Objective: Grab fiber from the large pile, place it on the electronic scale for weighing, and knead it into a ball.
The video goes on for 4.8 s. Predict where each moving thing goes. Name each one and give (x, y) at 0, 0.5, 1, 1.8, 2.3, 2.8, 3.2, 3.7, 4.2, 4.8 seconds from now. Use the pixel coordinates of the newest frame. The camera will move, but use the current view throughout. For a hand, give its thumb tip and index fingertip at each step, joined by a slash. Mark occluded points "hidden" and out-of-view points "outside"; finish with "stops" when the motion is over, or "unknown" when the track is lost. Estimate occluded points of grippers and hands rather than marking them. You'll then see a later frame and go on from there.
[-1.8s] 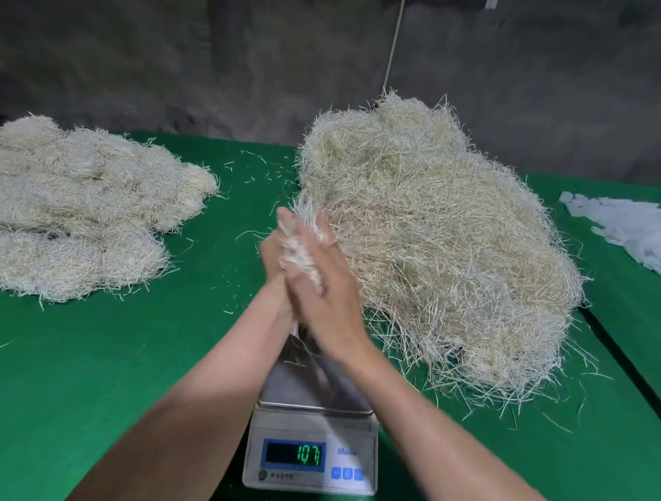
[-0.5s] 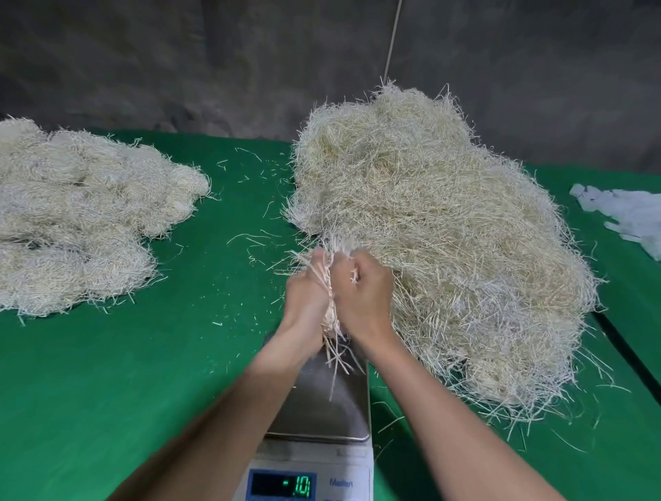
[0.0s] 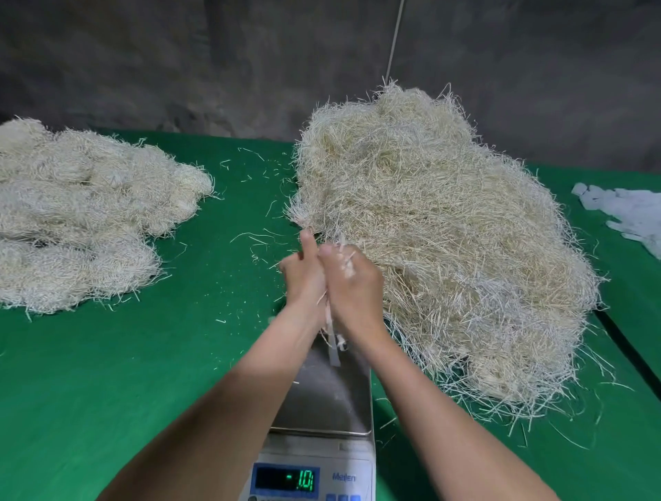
pale fiber ball: (330, 281) (332, 262) (333, 263) (350, 267) (369, 286) (340, 294) (334, 263) (350, 283) (360, 280) (338, 295)
left hand: (308, 229)/(329, 256) (321, 231)/(332, 245) (320, 236)/(334, 257) (329, 216)/(354, 239) (333, 243)/(343, 269) (339, 224)/(332, 254) (311, 233)/(337, 258) (329, 246)/(332, 280) (344, 255)/(348, 263) (308, 283)/(321, 296)
right hand: (322, 242)/(324, 256) (325, 253)/(330, 235) (321, 242)/(329, 222) (353, 239)/(351, 241) (377, 240)/(373, 265) (334, 255)/(338, 238) (335, 269)/(331, 276) (369, 278)/(368, 285) (388, 248)/(371, 259) (342, 268)/(328, 283)

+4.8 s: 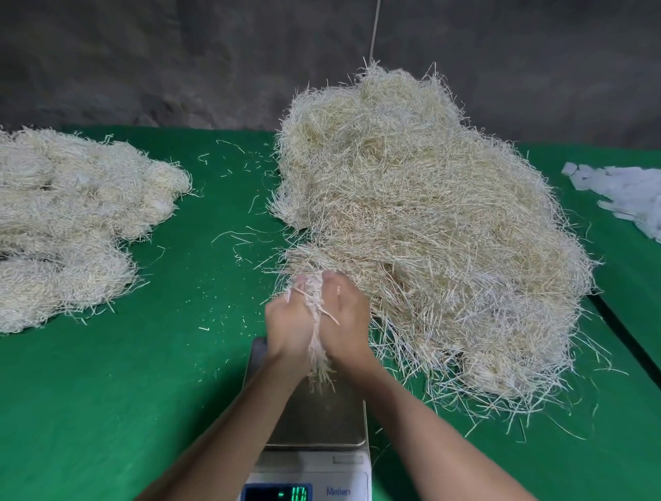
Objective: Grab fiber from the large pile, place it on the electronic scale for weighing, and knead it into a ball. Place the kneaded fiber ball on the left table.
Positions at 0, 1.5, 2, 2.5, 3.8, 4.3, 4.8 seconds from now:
pale fiber ball: (315, 315) (232, 263) hidden hidden (131, 248) stops
pale fiber bunch: hidden hidden hidden hidden (457, 235) (419, 212) (408, 191)
left hand: (290, 288)/(304, 303) (214, 267)/(208, 263) unknown
right hand: (325, 272)/(311, 289) (252, 266)/(264, 241) unknown

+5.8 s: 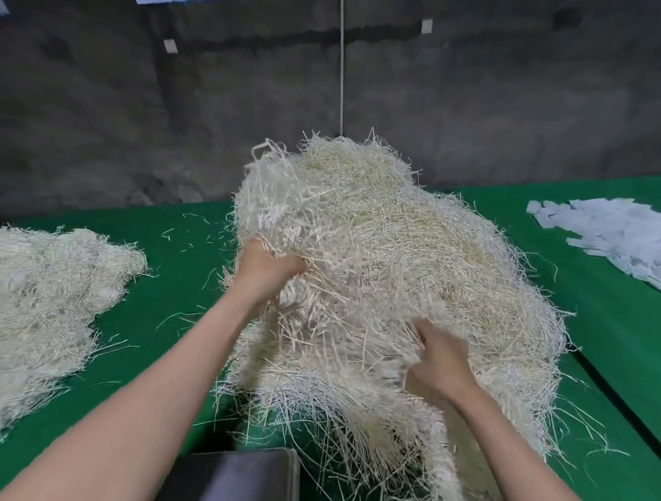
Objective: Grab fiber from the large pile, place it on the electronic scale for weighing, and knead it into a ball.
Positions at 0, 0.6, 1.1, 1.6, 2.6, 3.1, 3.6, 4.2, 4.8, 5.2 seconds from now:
pale fiber bunch: (292, 248) (322, 268) (277, 261) (276, 259) (186, 414) (184, 487) outside outside outside outside
left hand: (305, 271)/(262, 237) (323, 320)/(314, 258) (285, 275)/(291, 267) (293, 280)/(299, 269) (112, 382)/(147, 372) (173, 460)/(179, 429) (171, 468)/(184, 451) outside/(160, 478) outside/(71, 433) (52, 450)/(61, 415)
right hand: (402, 363)/(407, 315) (371, 309)/(358, 301) (360, 336)/(359, 351) (361, 276)/(368, 236) (220, 374)/(231, 373) outside/(176, 431) outside/(279, 445) (226, 500)/(267, 447) (247, 475)/(246, 442) (237, 472)/(245, 432)

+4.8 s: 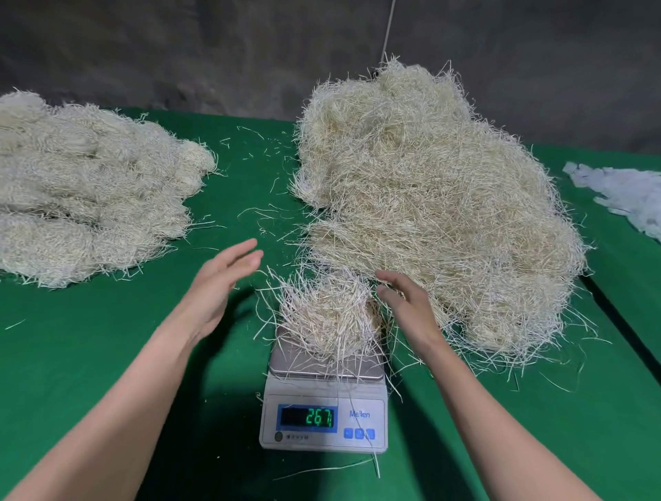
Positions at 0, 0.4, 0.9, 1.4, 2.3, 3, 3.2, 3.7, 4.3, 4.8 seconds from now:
pale fiber bunch: (327, 315) (327, 315) (327, 315) (327, 315) (331, 262) (337, 280) (342, 273) (344, 265) (303, 203) (318, 198)
left hand: (267, 266)/(262, 241) (259, 245)/(257, 227) (259, 245)/(253, 228) (281, 270)/(270, 265) (332, 258)/(312, 249) (336, 268)/(329, 239) (344, 263)/(327, 236) (334, 261)/(335, 234) (288, 193)/(266, 180) (308, 185)/(289, 185)
right hand: (377, 287)/(373, 270) (374, 281)/(379, 259) (375, 280)/(379, 261) (369, 284)/(386, 286) (372, 244)/(377, 236) (420, 211)/(418, 204) (374, 216)/(378, 200) (415, 194)/(423, 184) (418, 230)/(415, 231) (430, 226)/(438, 194)

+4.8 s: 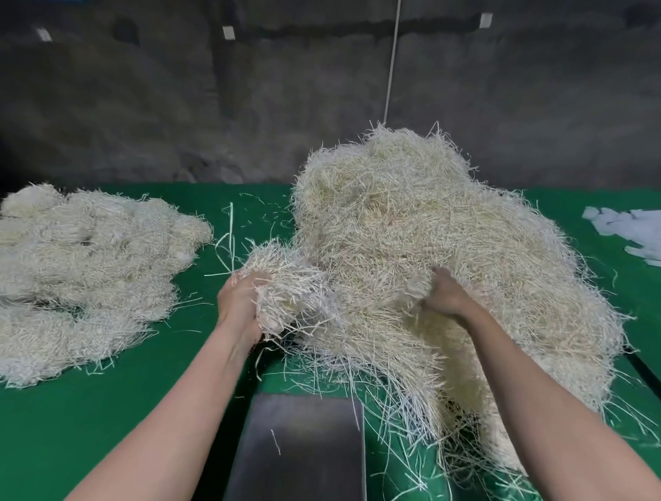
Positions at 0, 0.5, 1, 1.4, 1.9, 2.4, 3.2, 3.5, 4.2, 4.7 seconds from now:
pale fiber bunch: (282, 289) (286, 283) (292, 298) (303, 348) (283, 405) (297, 443) (279, 459) (279, 459) (279, 459) (286, 441)
left hand: (271, 276)/(256, 272) (265, 269)/(272, 268) (276, 274)/(278, 262) (268, 361)/(242, 312) (271, 351)/(282, 361) (258, 386)/(264, 368) (239, 383)/(234, 361) (243, 377)/(238, 356) (244, 392)/(231, 374) (294, 404)/(302, 397)
right hand: (421, 306)/(429, 267) (422, 267)/(416, 228) (323, 291)/(315, 286) (318, 324)/(308, 332) (274, 381)/(332, 362) (304, 421)/(353, 392) (331, 386)/(334, 372) (318, 388)/(319, 360) (310, 406)/(354, 359) (268, 397)/(325, 365)

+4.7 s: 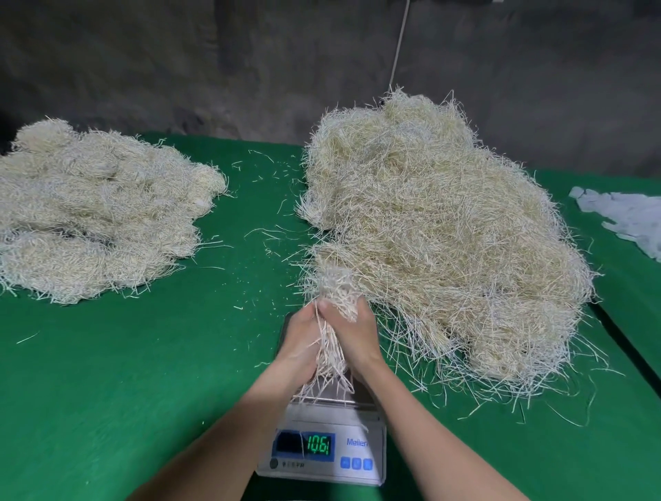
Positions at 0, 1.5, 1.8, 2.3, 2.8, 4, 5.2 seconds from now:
pale fiber bunch: (333, 331) (348, 269) (362, 250) (344, 253) (346, 258) (367, 262) (360, 294)
left hand: (334, 309)/(341, 303) (317, 215)/(309, 229) (334, 229)/(369, 246) (319, 222)/(337, 241) (334, 226)/(352, 255) (348, 237)/(355, 262) (359, 248)/(364, 259)
right hand: (316, 300)/(353, 287) (345, 246)/(337, 272) (370, 229)/(364, 246) (332, 249)/(341, 217) (346, 251)/(347, 244) (384, 225)/(374, 225) (360, 241)/(355, 223)

